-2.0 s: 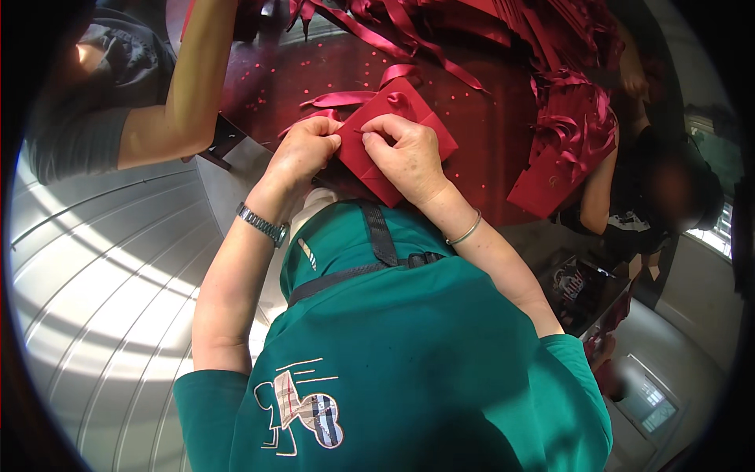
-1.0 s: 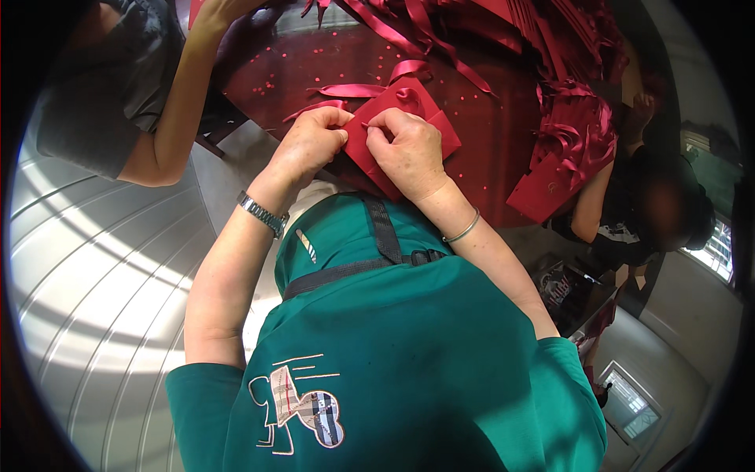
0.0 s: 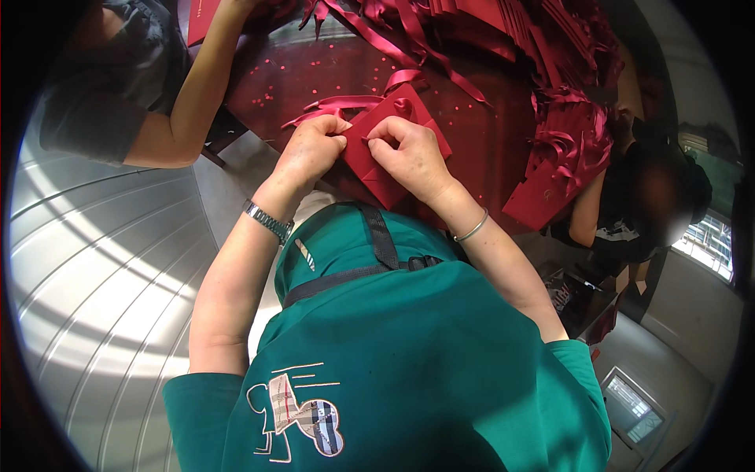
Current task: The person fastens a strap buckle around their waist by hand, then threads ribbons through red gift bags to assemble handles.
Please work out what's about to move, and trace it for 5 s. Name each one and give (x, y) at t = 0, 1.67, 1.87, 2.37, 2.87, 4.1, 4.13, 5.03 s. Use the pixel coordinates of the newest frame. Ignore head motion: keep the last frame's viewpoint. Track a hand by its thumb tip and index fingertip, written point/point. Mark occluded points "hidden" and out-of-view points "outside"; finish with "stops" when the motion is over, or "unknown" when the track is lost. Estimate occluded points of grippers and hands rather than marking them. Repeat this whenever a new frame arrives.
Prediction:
red gift bag with gold logo: (393, 144) (403, 152) (403, 153) (404, 154) (403, 166) (431, 164) (431, 163) (455, 184)
pink satin ribbon handle: (324, 113) (335, 117) (333, 117) (335, 122) (376, 131) (431, 119) (430, 119) (471, 160)
left hand: (345, 139)/(355, 134) (358, 146)/(356, 136) (356, 144)/(356, 134) (362, 146)/(367, 129) (369, 140)/(371, 140) (411, 122)/(402, 115) (411, 125)/(402, 116) (391, 121)/(390, 122)
right hand: (374, 142)/(373, 139) (378, 140)/(378, 137) (375, 141)/(378, 140) (371, 139)/(375, 141) (385, 156)/(389, 135) (438, 137)/(446, 116) (440, 138)/(448, 116) (488, 136)/(482, 121)

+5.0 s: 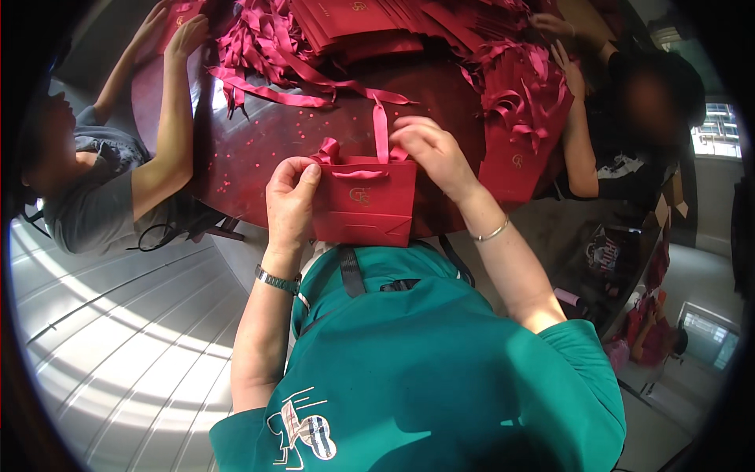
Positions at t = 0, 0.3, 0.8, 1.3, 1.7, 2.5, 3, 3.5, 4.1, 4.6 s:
red gift bag with gold logo: (363, 201) (373, 208) (408, 171) (514, 170) (522, 140) (513, 117) (509, 133) stops
red gift bag with gold logo: hidden hidden (348, 10) (348, 10) (348, 10) (348, 10) (348, 10) (337, 17) (346, 121) (352, 165)
pink satin ribbon handle: (357, 175) (370, 178) (410, 135) (534, 148) (537, 120) (529, 92) (523, 110) (523, 110) hidden hidden
left hand: (314, 166)/(316, 166) (324, 172)/(325, 173) (333, 134)/(333, 132) (482, 163)/(462, 121) (494, 149)/(481, 113) (487, 126)/(460, 93) (479, 154)/(443, 107) (329, 31)/(302, 43) (325, 167)/(322, 165) (362, 218)/(357, 220)
right hand: (406, 136)/(399, 124) (393, 139)/(390, 154) (437, 184)/(437, 168) (521, 185)/(536, 177) (525, 155)/(548, 149) (506, 142)/(541, 129) (511, 159)/(541, 146) (473, 190)/(489, 165) (391, 134)/(399, 102) (377, 151)/(376, 139)

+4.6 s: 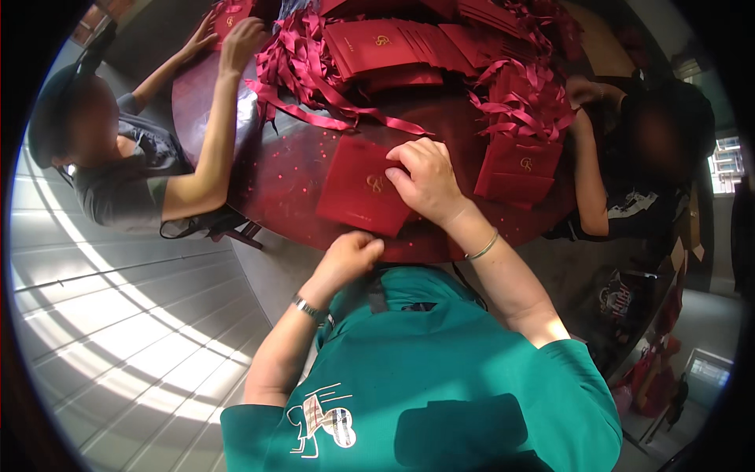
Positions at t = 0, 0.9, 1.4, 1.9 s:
red gift bag with gold logo: (367, 185) (337, 211) (334, 212) (332, 223)
pink satin ribbon: (383, 119) (393, 116) (353, 153) (357, 159)
left hand: (372, 237)/(368, 239) (327, 184)/(332, 172) (336, 185)/(344, 181) (333, 191)/(341, 191)
right hand: (392, 175)/(392, 164) (440, 139)/(443, 138) (359, 228)/(356, 218) (344, 207)/(351, 196)

